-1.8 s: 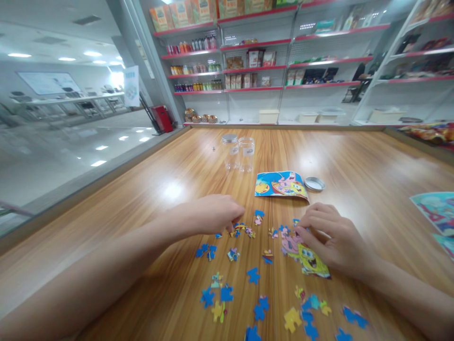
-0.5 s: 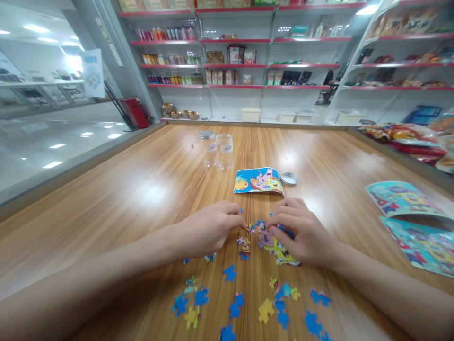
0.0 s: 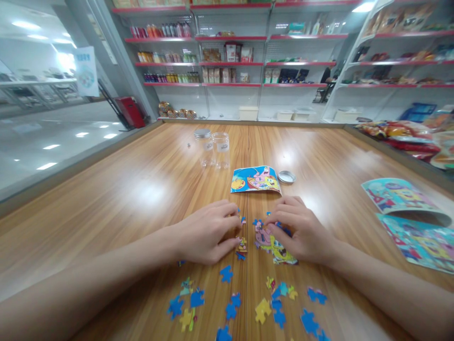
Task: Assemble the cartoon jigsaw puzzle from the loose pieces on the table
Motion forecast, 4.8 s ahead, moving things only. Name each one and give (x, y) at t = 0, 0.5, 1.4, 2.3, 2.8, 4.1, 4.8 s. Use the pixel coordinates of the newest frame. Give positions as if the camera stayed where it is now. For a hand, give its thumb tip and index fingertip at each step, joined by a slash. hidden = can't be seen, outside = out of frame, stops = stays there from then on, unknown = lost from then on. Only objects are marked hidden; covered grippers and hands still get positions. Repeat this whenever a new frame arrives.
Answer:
left hand: (238, 241)/(241, 235) (242, 234)/(241, 236) (246, 233)/(243, 233) (250, 231)/(250, 228) (249, 233)/(250, 230) (248, 236)/(247, 233) (246, 235)/(248, 235)
right hand: (271, 226)/(267, 227) (270, 225)/(268, 228) (267, 232)/(262, 232) (268, 230)/(264, 231) (269, 230)/(264, 231) (269, 233)/(267, 236) (276, 217)/(275, 221)

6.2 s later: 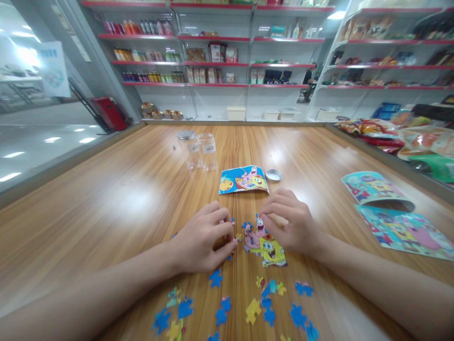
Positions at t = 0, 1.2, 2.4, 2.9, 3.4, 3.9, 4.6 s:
purple and yellow puzzle piece: (233, 243) (241, 245) (244, 248) stops
left hand: (235, 241)/(229, 244) (240, 252)/(237, 242) (235, 256)/(245, 260) (235, 255)/(245, 258) (229, 248)/(250, 250) (230, 247)/(251, 254) (229, 246)/(249, 254)
right hand: (264, 216)/(264, 220) (262, 250)/(255, 253) (262, 249)/(255, 254) (262, 250)/(254, 253) (264, 246)/(256, 251) (270, 203)/(266, 207) (272, 198)/(268, 200)

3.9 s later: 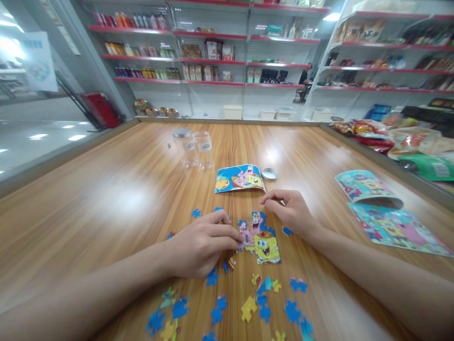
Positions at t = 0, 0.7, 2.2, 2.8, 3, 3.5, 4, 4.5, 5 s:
left hand: (225, 246)/(247, 252) (225, 245)/(245, 252) (188, 193)/(198, 203) (205, 211)/(214, 214) (213, 218)/(223, 214) (216, 221)/(218, 221) (226, 225)/(232, 213) (226, 222)/(226, 222) (206, 203)/(218, 207)
right hand: (266, 201)/(261, 206) (268, 196)/(264, 198) (279, 201)/(293, 208) (270, 205)/(285, 210) (270, 206)/(285, 211) (275, 207)/(290, 212) (275, 210)/(291, 215) (272, 214)/(286, 218) (269, 214)/(284, 219)

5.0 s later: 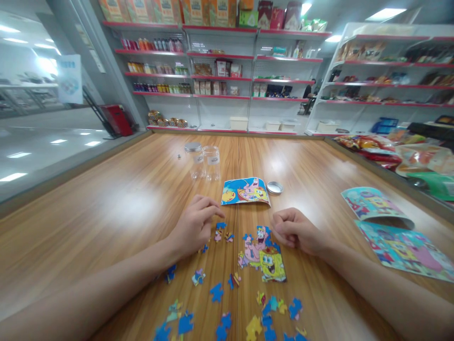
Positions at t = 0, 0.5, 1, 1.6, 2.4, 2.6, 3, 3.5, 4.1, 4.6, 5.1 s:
pale pink puzzle piece: (219, 236) (223, 243) (225, 245) (229, 259) (235, 259) stops
left hand: (213, 216)/(225, 219) (219, 241)/(211, 249) (218, 246)/(217, 247) (224, 257)/(224, 260) (229, 259)/(229, 259) (230, 261)/(229, 261) (233, 262)/(233, 259) (232, 263)/(232, 260) (231, 261)/(230, 259) (239, 263)/(226, 261) (235, 266)/(227, 263)
right hand: (275, 230)/(290, 235) (271, 231)/(287, 236) (267, 236)/(279, 244) (266, 238)/(279, 245) (261, 263)/(260, 267) (261, 268)/(254, 269) (261, 267)/(254, 268) (262, 268)/(244, 267) (263, 267)/(244, 267) (263, 265)/(247, 265) (264, 264)/(247, 265)

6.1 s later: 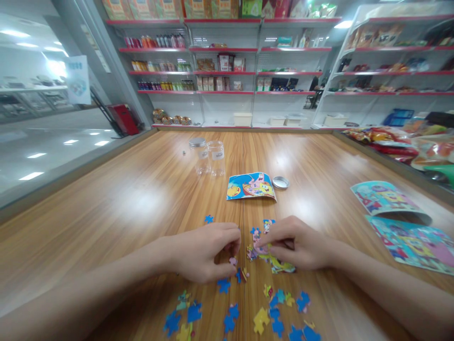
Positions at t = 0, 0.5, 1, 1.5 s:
blue and orange striped puzzle piece: (242, 275) (240, 260) (242, 253) (244, 254)
left hand: (234, 270)/(234, 260) (238, 264)/(238, 261) (239, 254)/(238, 252) (242, 255)/(240, 253)
right hand: (269, 252)/(256, 248) (272, 253)/(256, 255) (274, 255)/(255, 259) (273, 255)/(255, 259)

